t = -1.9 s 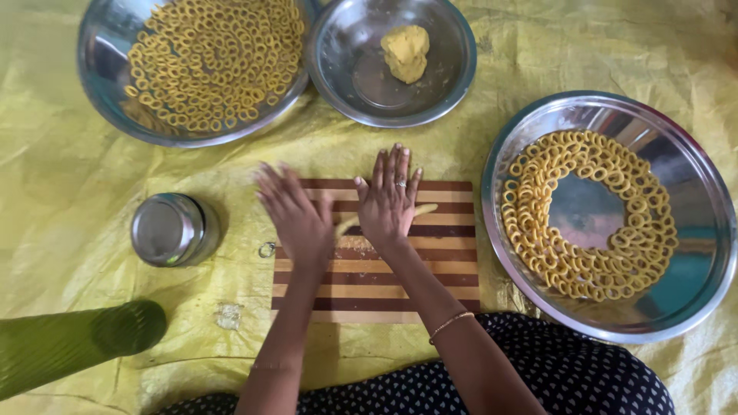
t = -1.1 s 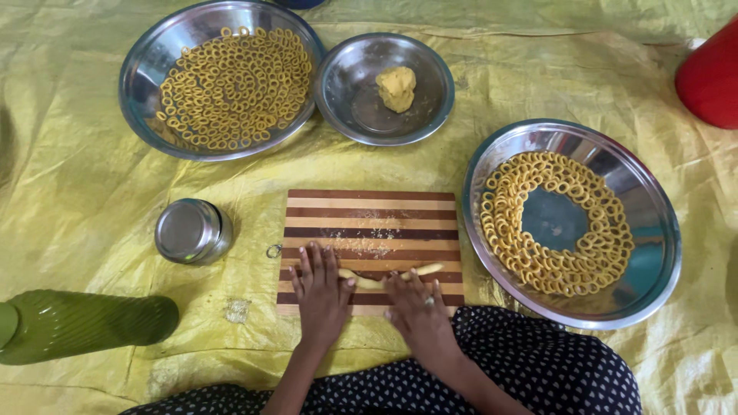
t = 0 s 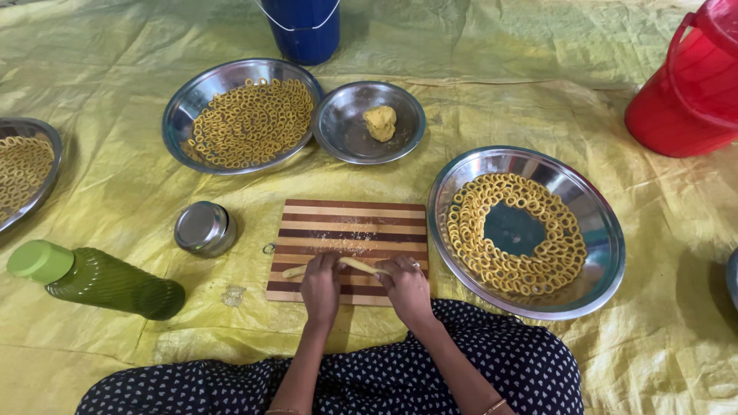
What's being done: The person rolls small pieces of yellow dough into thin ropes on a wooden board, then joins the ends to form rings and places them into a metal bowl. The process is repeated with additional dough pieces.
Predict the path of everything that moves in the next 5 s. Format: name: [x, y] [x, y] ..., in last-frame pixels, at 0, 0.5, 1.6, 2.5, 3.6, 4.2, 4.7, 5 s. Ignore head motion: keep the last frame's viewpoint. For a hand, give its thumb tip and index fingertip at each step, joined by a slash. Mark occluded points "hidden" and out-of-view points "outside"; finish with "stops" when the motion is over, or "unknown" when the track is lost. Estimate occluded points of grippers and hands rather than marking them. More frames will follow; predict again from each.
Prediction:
yellow dough rope: [357, 265] [386, 267] [385, 278] hidden [383, 282] [371, 226] [372, 258] [377, 272]
folded thick dough piece: hidden [318, 252] [296, 245] [299, 259] stops
left hand: [336, 259]/[337, 255] [308, 248]/[308, 247] [295, 254]/[290, 253] [333, 248]/[331, 236] [335, 255]/[335, 240] [343, 248]/[331, 234] [345, 252]/[328, 226] [344, 253]/[330, 224]
right hand: [377, 277]/[379, 269] [386, 264]/[383, 259] [390, 276]/[383, 273] [363, 281]/[373, 252] [367, 313]/[381, 280] [346, 185]/[367, 168] [341, 274]/[349, 244] [349, 298]/[358, 269]

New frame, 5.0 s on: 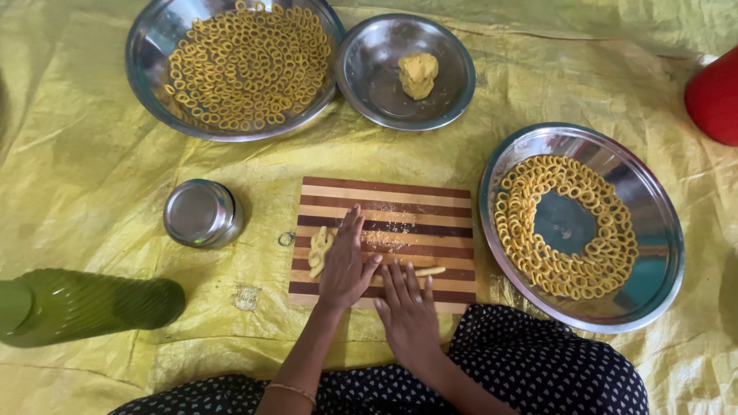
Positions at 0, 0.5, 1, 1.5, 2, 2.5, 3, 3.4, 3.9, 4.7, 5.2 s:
yellow dough rope: [413, 272] [394, 207] [406, 264] [412, 263] [399, 214] [416, 278] [406, 230] [413, 212] [412, 272] [410, 211] [416, 264]
left hand: [382, 254]/[359, 212] [380, 245]/[357, 204] [381, 253]/[353, 212] [382, 254]/[360, 214] [379, 247]/[358, 209] [383, 255]/[360, 216] [381, 247]/[359, 211] [373, 242]/[350, 208] [360, 240]/[332, 207] [371, 239]/[347, 208] [367, 282]/[344, 239]
right hand: [380, 301]/[389, 267] [357, 158]/[380, 137] [359, 283]/[371, 247] [410, 256]/[432, 228] [407, 165]/[429, 144] [411, 292]/[429, 258] [411, 201]/[434, 177] [406, 175]/[427, 150] [411, 284]/[426, 252] [379, 165]/[399, 138] [374, 265]/[392, 230]

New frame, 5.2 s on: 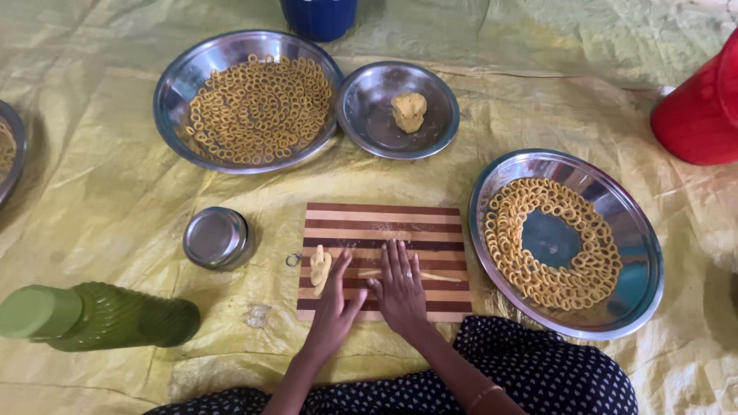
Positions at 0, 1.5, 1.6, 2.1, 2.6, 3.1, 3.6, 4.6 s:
yellow dough rope: [411, 274] [401, 276] [403, 267] [408, 220] [406, 268] [410, 246] stops
left hand: [365, 289]/[343, 252] [348, 297]/[315, 248] [349, 295]/[316, 247] [350, 292]/[317, 240] [353, 297]/[317, 245] [353, 293]/[318, 241] stops
right hand: [372, 276]/[387, 243] [352, 267]/[375, 240] [352, 254]/[375, 227] [361, 173]/[385, 156] [350, 258]/[369, 228] [387, 209]/[407, 188] [380, 200]/[400, 176] [365, 197]/[389, 177]

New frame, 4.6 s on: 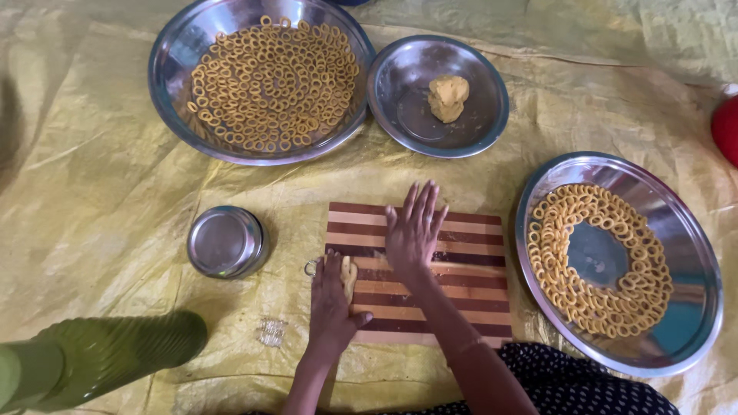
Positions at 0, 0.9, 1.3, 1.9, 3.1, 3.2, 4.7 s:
yellow dough rope: [438, 259] [444, 321] [437, 255] [444, 322] [465, 378] [465, 381] [477, 372]
left hand: [372, 316]/[336, 253] [372, 325]/[335, 260] [375, 319]/[337, 255] [375, 320]/[334, 258] [382, 353]/[383, 327] [397, 354]/[401, 332] [397, 334]/[399, 328]
right hand: [391, 206]/[419, 183] [376, 288]/[400, 255] [383, 196]/[406, 171] [370, 289]/[391, 251] [453, 346]/[452, 321] [431, 338]/[424, 325] [420, 336]/[418, 316]

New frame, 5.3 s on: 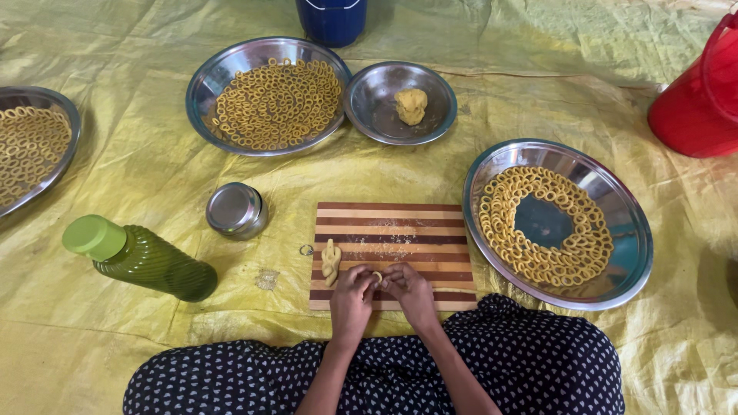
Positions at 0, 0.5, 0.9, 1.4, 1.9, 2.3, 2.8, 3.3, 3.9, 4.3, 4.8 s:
small dough ring: [377, 278] [379, 279] [364, 272] [361, 270] [365, 275] [366, 272] [375, 276] [428, 235] [512, 218] [511, 221] hidden
left hand: [373, 285]/[375, 280] [367, 284]/[374, 278] [364, 278]/[366, 271] [365, 276]/[363, 274] [359, 270]/[369, 270] [363, 273]/[367, 270] [369, 275]/[378, 272] [359, 268]/[365, 266] [356, 265]/[363, 261] stops
right hand: [386, 284]/[386, 274] [388, 286]/[387, 276] [391, 287]/[379, 280] [382, 292]/[374, 288] [386, 287]/[380, 277] [382, 281]/[378, 277] [386, 277]/[377, 266] [449, 242]/[434, 239] [520, 219]/[520, 216] [523, 223]/[519, 218] [452, 239]/[444, 231]

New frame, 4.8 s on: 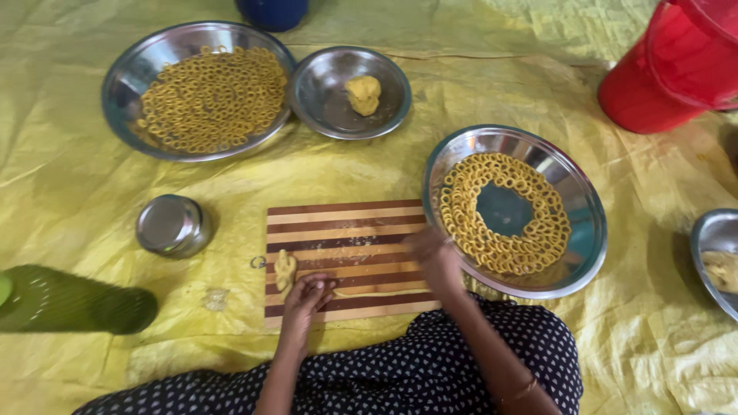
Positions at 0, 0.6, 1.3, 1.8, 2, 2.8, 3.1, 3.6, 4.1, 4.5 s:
small dough ring: hidden hidden hidden hidden hidden [354, 295] [354, 295] [332, 280] [344, 291] [351, 296]
left hand: [322, 283]/[326, 276] [350, 298]/[355, 291] [344, 301]/[342, 299] [342, 297]/[341, 301] [340, 292]/[345, 294] [350, 302]/[352, 295] [349, 305]/[351, 296] [327, 288]/[332, 289] [337, 293]/[340, 295] [344, 295]/[348, 298]
right hand: [422, 245]/[413, 238] [373, 299]/[373, 293] [372, 301]/[371, 287] [372, 291]/[369, 289] [364, 303]/[365, 296] [365, 298]/[360, 295] [365, 297]/[360, 296] [364, 297]/[352, 293] [363, 294]/[351, 285] [362, 294]/[359, 290]

